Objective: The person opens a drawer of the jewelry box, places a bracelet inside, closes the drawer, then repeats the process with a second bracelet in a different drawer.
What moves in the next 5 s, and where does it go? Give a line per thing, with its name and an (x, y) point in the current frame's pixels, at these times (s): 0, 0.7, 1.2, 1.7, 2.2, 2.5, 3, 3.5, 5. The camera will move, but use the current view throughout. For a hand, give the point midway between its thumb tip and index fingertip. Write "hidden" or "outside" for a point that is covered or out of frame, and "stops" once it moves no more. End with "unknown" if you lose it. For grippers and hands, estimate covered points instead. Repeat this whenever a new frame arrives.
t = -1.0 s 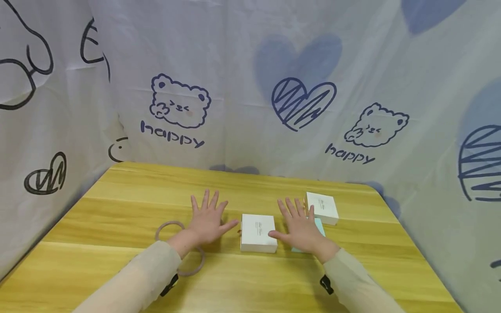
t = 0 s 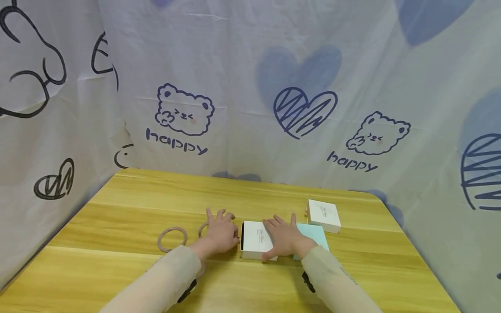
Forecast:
pale purple bangle bracelet: (209, 232) hidden hidden (213, 232) (219, 227) (232, 230) (238, 236) (240, 236) (248, 238)
left hand: (237, 237) (229, 234) (224, 232) (213, 230) (220, 219) (232, 221) (240, 227) stops

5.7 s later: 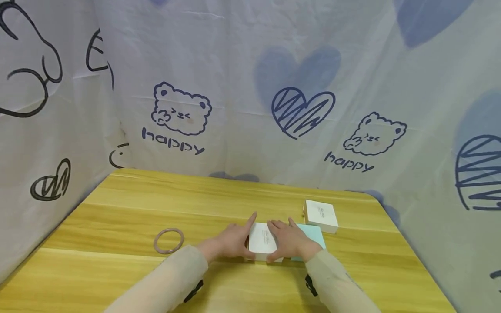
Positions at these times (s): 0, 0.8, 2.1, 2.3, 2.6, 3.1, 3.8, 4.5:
white jewelry box: (264, 242) (249, 228) (250, 215) stops
light blue jewelry box: (309, 239) (309, 239) (304, 241) (302, 242) (294, 247) (271, 251) (271, 249) (267, 250)
left hand: (255, 231) (242, 227) (241, 215) (242, 217) (242, 222) (242, 237) (248, 245) (235, 241)
right hand: (264, 236) (251, 226) (300, 238) (298, 239) (289, 244) (268, 246) stops

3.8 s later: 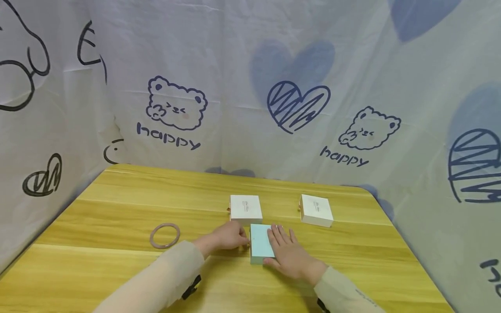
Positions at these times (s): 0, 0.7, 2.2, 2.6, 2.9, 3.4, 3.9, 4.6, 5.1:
pale purple bangle bracelet: (184, 262) (184, 262) (184, 262) (186, 257) (187, 252) (195, 243) (212, 232) (235, 237) (240, 240)
left hand: (245, 240) (232, 236) (189, 260) (189, 255) (190, 250) (199, 243) (215, 227) (238, 229) (243, 232)

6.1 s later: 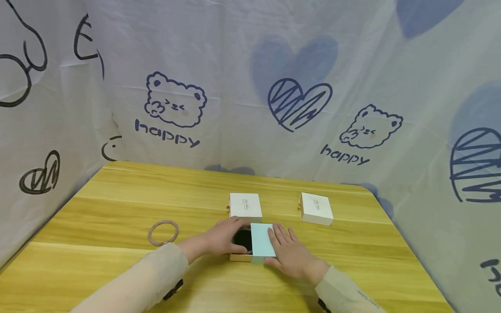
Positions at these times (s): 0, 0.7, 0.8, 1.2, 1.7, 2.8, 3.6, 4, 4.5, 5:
light blue jewelry box: hidden (262, 243) (262, 243) (264, 244) (267, 243) (279, 227) (279, 218) stops
white jewelry box: (316, 209) (316, 209) (316, 209) (316, 209) (316, 209) (316, 209) (316, 209) (316, 208) (322, 225) (324, 230)
left hand: (248, 232) (235, 236) (238, 236) (246, 237) (254, 239) (233, 232) (228, 232) stops

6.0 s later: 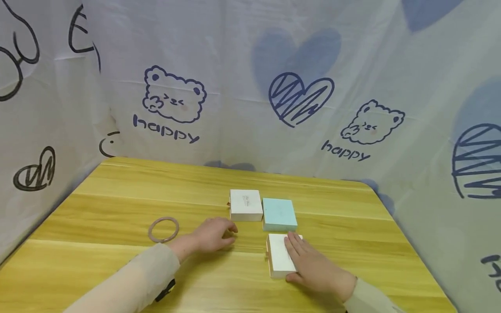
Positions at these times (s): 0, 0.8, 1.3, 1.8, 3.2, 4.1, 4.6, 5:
white jewelry box: (287, 255) (274, 248) (273, 249) (269, 248) (264, 248) hidden hidden (265, 248)
pale purple bangle bracelet: (164, 230) (164, 230) (164, 230) (164, 230) (164, 230) (168, 222) (192, 222) (217, 228)
left hand: (235, 232) (250, 243) (247, 244) (239, 243) (185, 226) (174, 219) (194, 218) (218, 225)

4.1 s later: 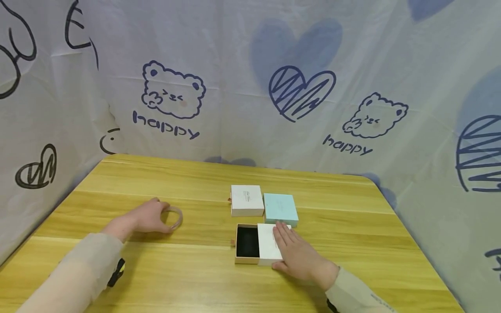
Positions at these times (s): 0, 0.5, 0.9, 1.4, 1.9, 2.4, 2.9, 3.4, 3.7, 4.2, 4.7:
pale purple bangle bracelet: (169, 219) (193, 219) (218, 224) (238, 236) (244, 240) (246, 240) (249, 241) (253, 242) stops
left hand: (174, 216) (195, 214) (218, 221) (238, 232) (244, 236) (248, 232) (253, 235) (239, 234) (239, 236) (243, 236) (244, 248)

